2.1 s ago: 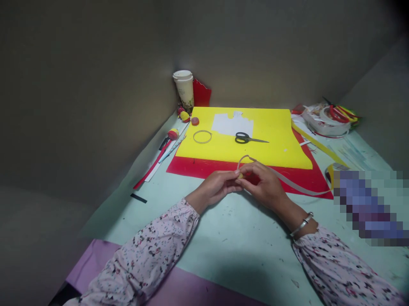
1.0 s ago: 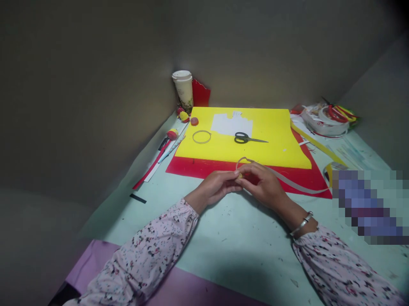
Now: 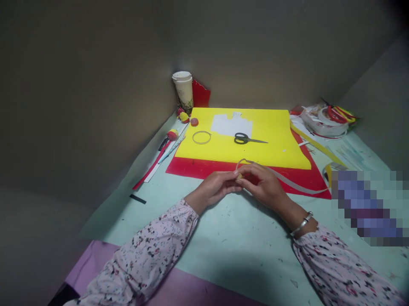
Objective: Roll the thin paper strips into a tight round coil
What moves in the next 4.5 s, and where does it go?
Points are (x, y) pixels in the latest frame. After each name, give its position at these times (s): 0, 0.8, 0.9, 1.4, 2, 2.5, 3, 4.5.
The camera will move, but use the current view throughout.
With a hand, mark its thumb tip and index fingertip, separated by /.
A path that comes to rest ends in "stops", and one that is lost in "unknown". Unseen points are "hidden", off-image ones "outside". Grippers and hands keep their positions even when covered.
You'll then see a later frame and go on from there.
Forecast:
right hand: (237, 180)/(237, 176) (238, 180)/(236, 175) (238, 179)/(237, 175) (238, 179)/(237, 175) (237, 179)/(239, 176) (238, 179)/(237, 175) (237, 179)/(238, 176) (275, 124)/(271, 126)

